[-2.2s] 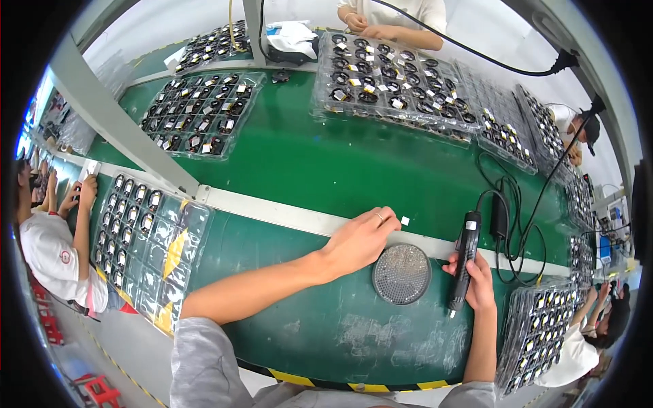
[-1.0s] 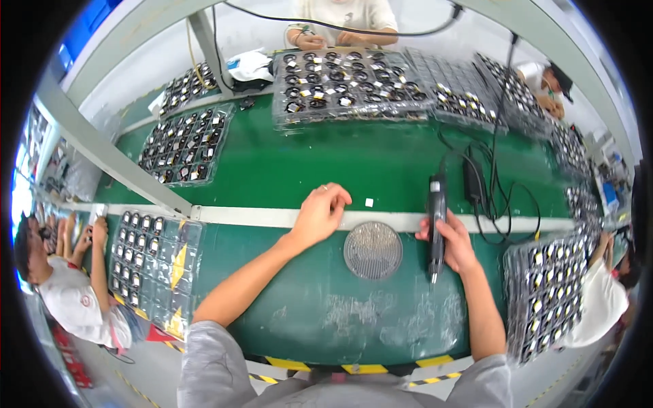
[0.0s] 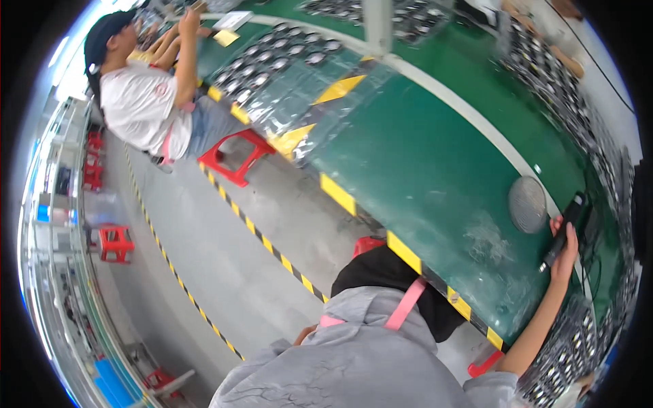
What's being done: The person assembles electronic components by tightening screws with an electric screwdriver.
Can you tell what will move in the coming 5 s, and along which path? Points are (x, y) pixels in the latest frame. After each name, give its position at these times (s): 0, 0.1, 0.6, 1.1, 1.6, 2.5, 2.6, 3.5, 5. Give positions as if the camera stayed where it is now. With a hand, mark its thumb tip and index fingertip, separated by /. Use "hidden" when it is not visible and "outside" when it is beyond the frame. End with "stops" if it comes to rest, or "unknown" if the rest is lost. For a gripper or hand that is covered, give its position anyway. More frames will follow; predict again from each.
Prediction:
black electric screwdriver: (563, 231) (568, 233) (558, 230) (562, 241) (576, 235) (576, 249) stops
round gray perforated screw tray: (527, 204) (527, 204) (527, 204) (527, 204) (526, 206) (538, 224) (539, 232) (540, 232) (520, 230)
left hand: (268, 331)/(273, 326) (293, 319)/(298, 315) (342, 231)/(338, 244) (503, 239)/(540, 195) (498, 231)/(542, 173) (518, 225)/(543, 179) (522, 204)/(534, 171) (513, 193)/(521, 187) (503, 188)/(508, 184)
right hand: (570, 225)/(563, 218) (574, 227)/(566, 219) (563, 224)/(557, 218) (559, 233)/(566, 226) (574, 242)/(581, 240) (513, 257)/(556, 210) (515, 256)/(558, 211) (516, 260)/(558, 212) (486, 253)/(534, 204)

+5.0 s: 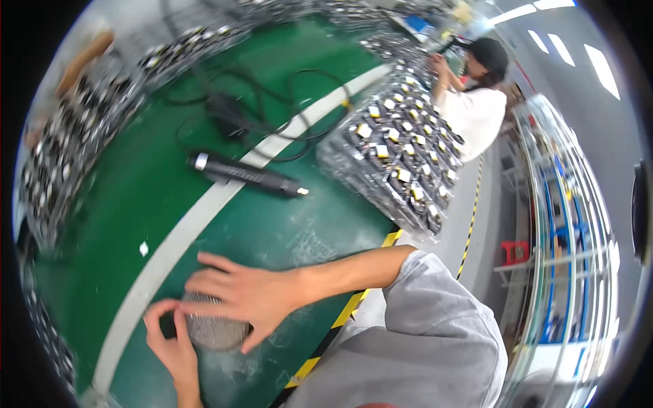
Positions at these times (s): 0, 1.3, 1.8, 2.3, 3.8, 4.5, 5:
left hand: (176, 311)/(170, 305) (191, 318)/(158, 283) (202, 319)/(178, 283) (206, 318)/(182, 283) (192, 321)/(179, 286) (191, 317)/(186, 291) (191, 323)/(179, 292)
right hand: (248, 344)/(183, 301) (224, 353)/(181, 301) (229, 357)/(187, 306) (228, 349)/(187, 300) (231, 355)/(202, 331) (244, 357)/(207, 338) (252, 357)/(214, 343)

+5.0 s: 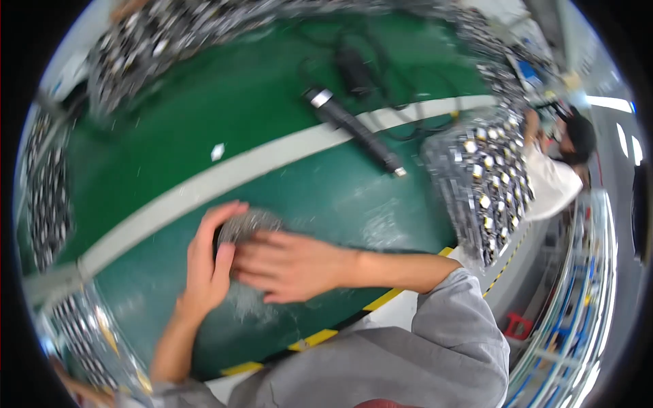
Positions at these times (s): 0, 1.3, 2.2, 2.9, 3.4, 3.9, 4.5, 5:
round gray perforated screw tray: (252, 245) (263, 255) (271, 265) (263, 261) (258, 261) (264, 235) (288, 199) (290, 200)
left hand: (234, 244)/(235, 209) (213, 220)/(229, 213) (215, 220)/(229, 217) (230, 245)/(234, 214) (257, 267)/(241, 209) (185, 233)/(190, 201) (209, 238)/(214, 215) (205, 233)/(209, 212)
right hand: (271, 304)/(241, 275) (267, 288)/(238, 232) (298, 293)/(266, 246) (282, 297)/(246, 244) (266, 300)/(233, 246) (265, 275)/(243, 220) (293, 246)/(271, 174) (292, 249)/(273, 174)

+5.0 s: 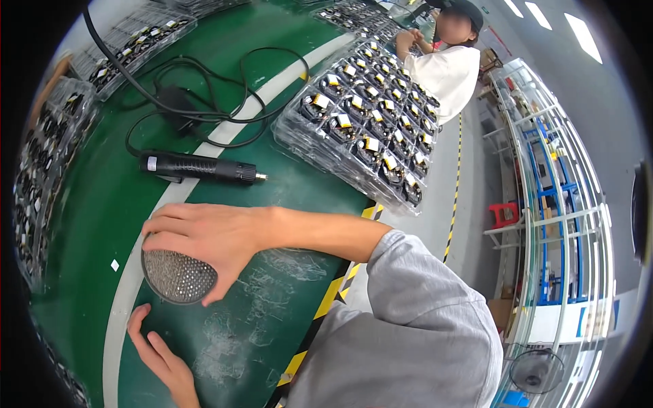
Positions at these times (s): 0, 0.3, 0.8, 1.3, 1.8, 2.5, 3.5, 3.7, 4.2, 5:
black electric screwdriver: (201, 167) (201, 167) (201, 167) (201, 167) (201, 167) (201, 167) (201, 167) (201, 167) (201, 167) (205, 182)
round gray perforated screw tray: (181, 268) (183, 267) (188, 285) (191, 292) (188, 284) (195, 310) (190, 290) (195, 293) (203, 311) (184, 305)
left hand: (149, 331)/(144, 310) (157, 326)/(147, 308) (233, 342)/(207, 311) (210, 330)/(187, 304) (197, 326)/(175, 303) (167, 333)/(147, 309) (178, 329)/(155, 305) (181, 329)/(157, 307) (187, 327)/(156, 305) (225, 316)/(154, 281)
right hand: (215, 307)/(150, 259) (215, 305)/(155, 258) (221, 316)/(158, 276) (224, 316)/(160, 277) (219, 310)/(159, 272) (230, 329)/(163, 298) (230, 310)/(160, 280) (233, 310)/(161, 279) (242, 327)/(169, 303) (184, 180)/(175, 146)

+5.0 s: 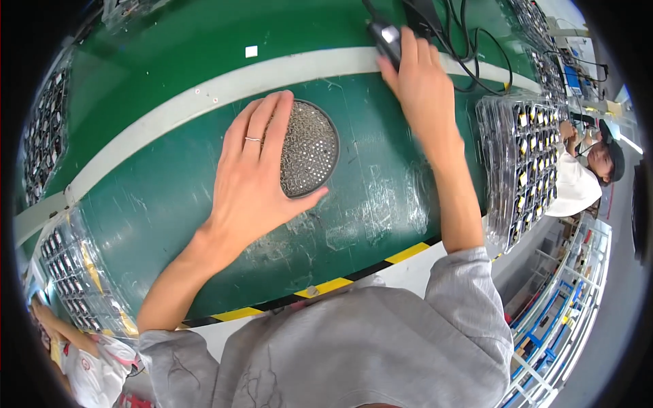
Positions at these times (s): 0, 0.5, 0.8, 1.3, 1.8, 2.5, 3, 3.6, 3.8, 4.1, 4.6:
black electric screwdriver: (410, 80) (403, 75) (397, 74) (393, 78) (393, 102) (394, 103) (394, 101) (390, 101) (390, 100) (387, 104) (390, 97)
round gray perforated screw tray: (295, 149) (316, 185) (314, 184) (309, 176) (296, 175) (301, 187) (300, 188) (300, 184) (288, 174) (297, 188) (290, 169)
left hand: (314, 194)/(300, 101) (321, 211)/(310, 121) (315, 208)/(305, 119) (318, 217)/(309, 122) (298, 211)/(301, 126) (302, 222)/(310, 146) (302, 223)/(308, 146) (300, 215)/(305, 136) (295, 204)/(291, 123) (297, 214)/(294, 129) (304, 203)/(288, 111)
right hand: (383, 59)/(406, 31) (375, 61)/(405, 35) (369, 62)/(398, 31) (366, 68)/(391, 40) (348, 81)/(384, 41) (346, 93)/(382, 48) (346, 92)/(382, 48) (345, 94)/(379, 49) (350, 92)/(383, 50) (347, 93)/(377, 55) (357, 88)/(379, 50)

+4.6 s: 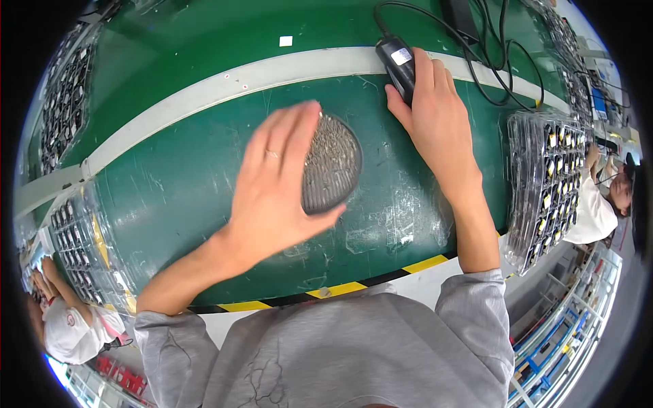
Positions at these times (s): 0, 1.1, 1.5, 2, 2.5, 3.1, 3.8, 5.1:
round gray perforated screw tray: (316, 163) (323, 164) (320, 166) (332, 177) (321, 172) (323, 173) (318, 171) (327, 172)
left hand: (326, 200)/(319, 104) (320, 223)/(319, 95) (314, 218)/(317, 104) (319, 233)/(308, 90) (309, 235)/(303, 91) (308, 231)/(299, 90) (303, 234)/(289, 88) (304, 225)/(300, 97)
right hand: (390, 88)/(416, 51) (390, 96)/(415, 49) (345, 224)/(315, 116) (365, 229)/(361, 140) (356, 225)/(366, 141) (356, 228)/(367, 145) (348, 226)/(342, 143) (355, 221)/(326, 109)

